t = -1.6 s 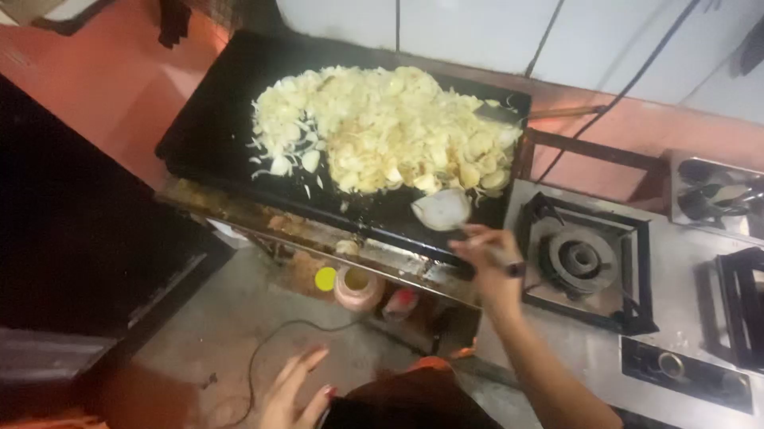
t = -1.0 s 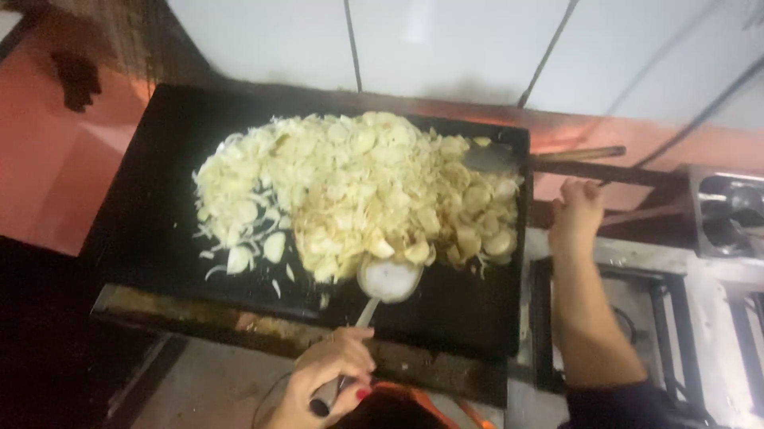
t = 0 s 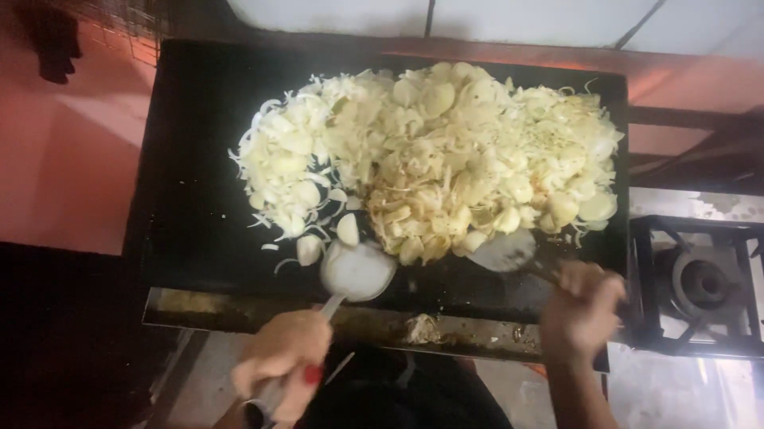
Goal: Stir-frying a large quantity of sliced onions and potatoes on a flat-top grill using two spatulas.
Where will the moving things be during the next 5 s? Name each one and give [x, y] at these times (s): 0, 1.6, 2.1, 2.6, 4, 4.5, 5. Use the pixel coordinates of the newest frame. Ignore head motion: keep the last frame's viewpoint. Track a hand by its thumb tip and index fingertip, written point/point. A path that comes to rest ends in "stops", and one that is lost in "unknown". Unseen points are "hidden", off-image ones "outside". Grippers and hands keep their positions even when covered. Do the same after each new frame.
long steel spatula with hollow tube handle: [339, 296] [296, 215] [344, 320] [383, 203] [349, 239] [330, 254] [334, 245]
wide flat spatula with wooden handle: [531, 262] hidden [521, 263] [494, 129] [445, 179] [413, 195] [404, 195]
pile of sliced onions and potatoes: [427, 161] [370, 152] [438, 165] [442, 151] [406, 151] [415, 150] [423, 141]
left hand: [308, 362]/[310, 367] [281, 203]/[288, 204] [297, 333]/[291, 353] [369, 165]/[359, 199] [340, 247]/[343, 261] [368, 227]/[358, 250] [370, 221]/[358, 243]

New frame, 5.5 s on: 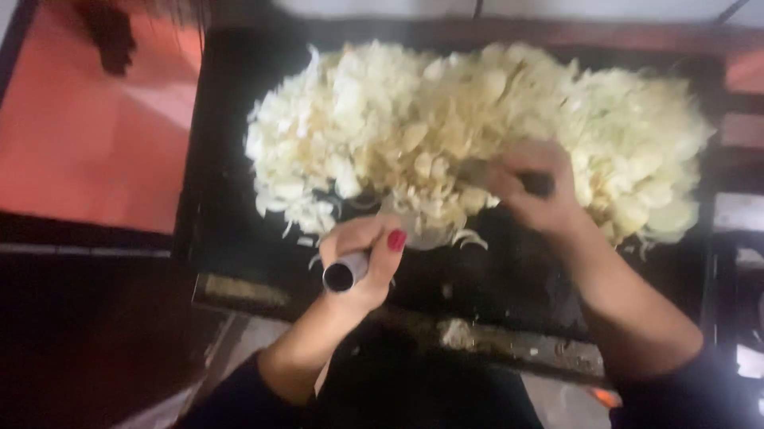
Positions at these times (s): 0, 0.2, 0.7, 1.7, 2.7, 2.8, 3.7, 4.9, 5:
long steel spatula with hollow tube handle: [389, 231] [392, 229] [319, 243] [352, 127] [348, 204] [371, 219] [427, 252] [440, 255] [436, 256]
wide flat spatula with wooden handle: [487, 175] [491, 171] [603, 224] [459, 114] [498, 246] [510, 236] [566, 188] [525, 184] [548, 200]
left hand: [397, 228]/[397, 238] [395, 228]/[395, 240] [190, 267]/[203, 292] [402, 113]/[384, 145] [319, 206]/[311, 214] [348, 216]/[325, 226] [460, 233]/[451, 249] [480, 235]/[471, 252] [477, 232]/[472, 246]
right hand: [504, 179]/[503, 173] [510, 179]/[509, 180] [745, 235]/[719, 255] [455, 105]/[466, 106] [524, 244]/[526, 251] [538, 205]/[528, 231] [578, 161]/[575, 180] [527, 190]/[517, 186] [543, 189]/[534, 194]

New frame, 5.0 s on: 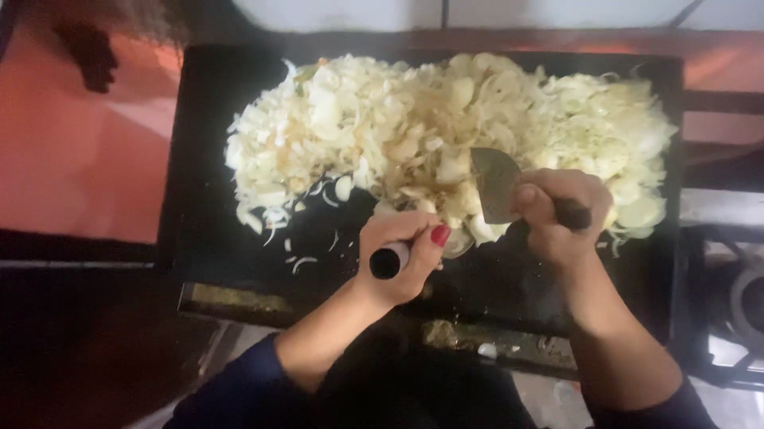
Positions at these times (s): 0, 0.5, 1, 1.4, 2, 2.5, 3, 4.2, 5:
long steel spatula with hollow tube handle: [403, 253] [402, 252] [340, 243] [322, 292] [240, 159] [251, 213] [309, 203] [272, 230] [244, 248]
wide flat spatula with wooden handle: [513, 194] [535, 199] [583, 247] [492, 264] [388, 111] [543, 241] [428, 139] [442, 188] [546, 240]
pile of sliced onions and potatoes: [444, 143] [442, 146] [449, 134] [444, 138] [449, 142] [425, 139] [421, 151] [427, 146] [424, 142]
left hand: [442, 227]/[438, 241] [440, 227]/[435, 243] [272, 265]/[267, 288] [255, 338]/[262, 358] [209, 144]/[210, 156] [201, 209]/[213, 222] [338, 190]/[333, 199] [312, 213]/[285, 229] [166, 246]/[179, 279]
right hand: [508, 183]/[501, 189] [547, 207]/[534, 213] [688, 271]/[657, 278] [566, 290]/[554, 302] [380, 62]/[389, 94] [655, 245]/[613, 254] [419, 109]/[425, 131] [474, 160]/[468, 181] [667, 216]/[630, 249]

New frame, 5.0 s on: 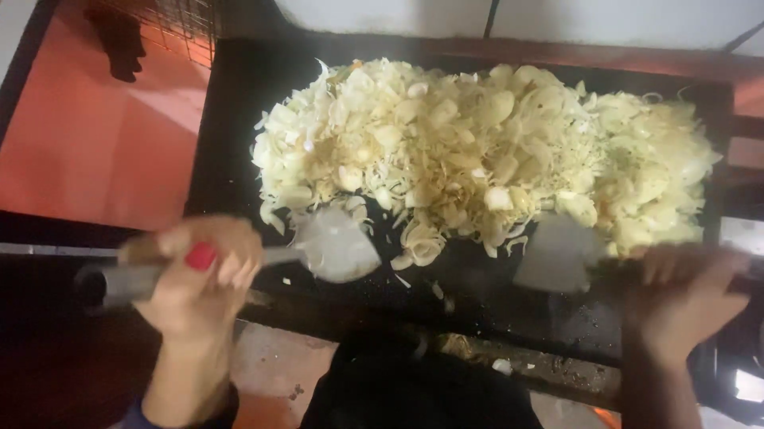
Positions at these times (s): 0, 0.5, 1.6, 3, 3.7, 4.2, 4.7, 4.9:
long steel spatula with hollow tube handle: [286, 254] [391, 248] [380, 264] [372, 262] [431, 307] [439, 300] [322, 282] [294, 271]
wide flat spatula with wooden handle: [591, 262] [531, 199] [473, 229] [441, 218] [476, 281] [483, 251] [712, 288] [696, 291]
pile of sliced onions and potatoes: [480, 155] [488, 172] [474, 160] [470, 165] [478, 167] [479, 164] [484, 170] [484, 170]
left hand: [212, 250]/[221, 283] [380, 231]/[375, 251] [375, 232]/[377, 255] [365, 227]/[362, 250] [430, 295]/[429, 312] [441, 286]/[432, 307] [237, 283]/[240, 299] [204, 260]/[202, 263]
right hand: [735, 250]/[686, 280] [561, 159]/[558, 178] [480, 253]/[493, 254] [445, 225]/[448, 221] [478, 278]/[493, 286] [480, 258]/[504, 269] outside/[752, 291] outside/[763, 316]

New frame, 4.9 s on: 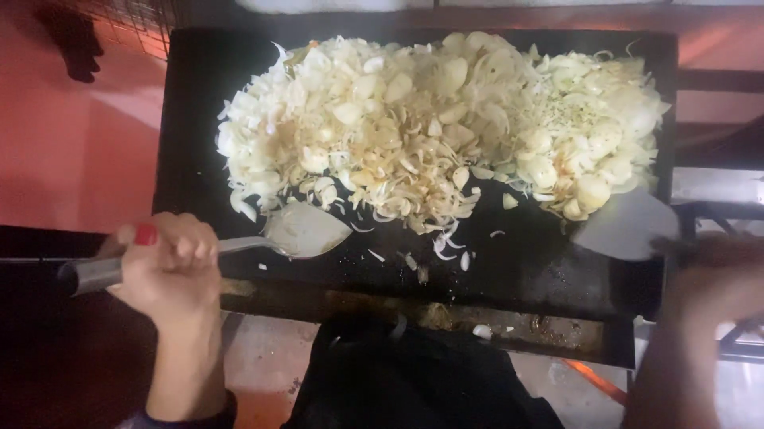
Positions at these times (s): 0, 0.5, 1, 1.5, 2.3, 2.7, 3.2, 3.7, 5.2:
long steel spatula with hollow tube handle: [253, 242] [289, 238] [375, 216] [346, 224] [360, 224] [365, 252] [470, 222] [455, 231] [471, 239]
wide flat spatula with wooden handle: [657, 241] [566, 158] [489, 140] [609, 190] [553, 160] [580, 275] [564, 183] [617, 164] [542, 184]
left hand: [155, 234]/[153, 237] [244, 214]/[235, 239] [350, 178]/[329, 200] [308, 205]/[291, 239] [342, 196]/[334, 226] [337, 253]/[325, 280] [445, 164]/[439, 197] [443, 202]/[442, 229] [508, 225]/[491, 242]
right hand: [747, 249]/[716, 256] [628, 93]/[618, 104] [496, 124]/[496, 130] [742, 187]/[711, 190] [573, 133]/[580, 138] [717, 313]/[659, 313] [654, 150]/[623, 173] [684, 127]/[659, 145] [565, 169]/[555, 188]

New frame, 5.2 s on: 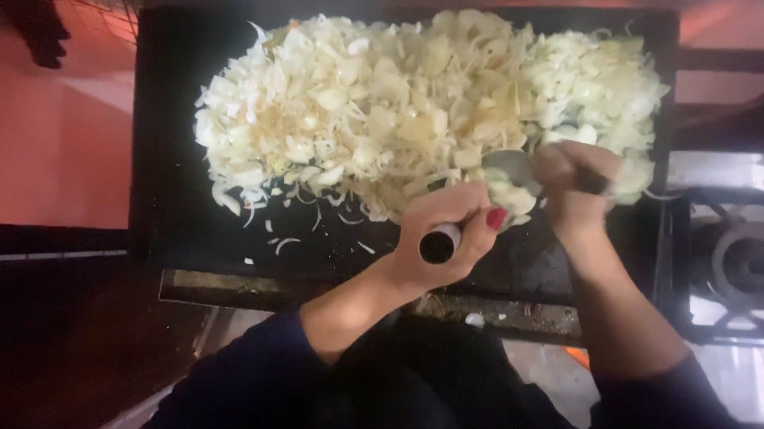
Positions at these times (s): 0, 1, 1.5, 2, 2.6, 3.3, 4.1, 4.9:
long steel spatula with hollow tube handle: [456, 231] [226, 282] [105, 329] [76, 262] [200, 133] [95, 138] [41, 159] [62, 166]
wide flat spatula with wooden handle: [531, 173] [558, 194] [563, 236] [567, 263] [473, 259] [419, 82] [282, 105] [204, 120]
pile of sliced onions and potatoes: [424, 113] [404, 118] [404, 118] [404, 118] [419, 132] [398, 145] [368, 120] [335, 108]
left hand: [494, 217]/[476, 234] [38, 304]/[87, 334] outside outside/[12, 274] [167, 25]/[166, 28] outside outside [3, 129]/[15, 162]
right hand: [555, 157]/[545, 177] [670, 187]/[650, 211] unknown

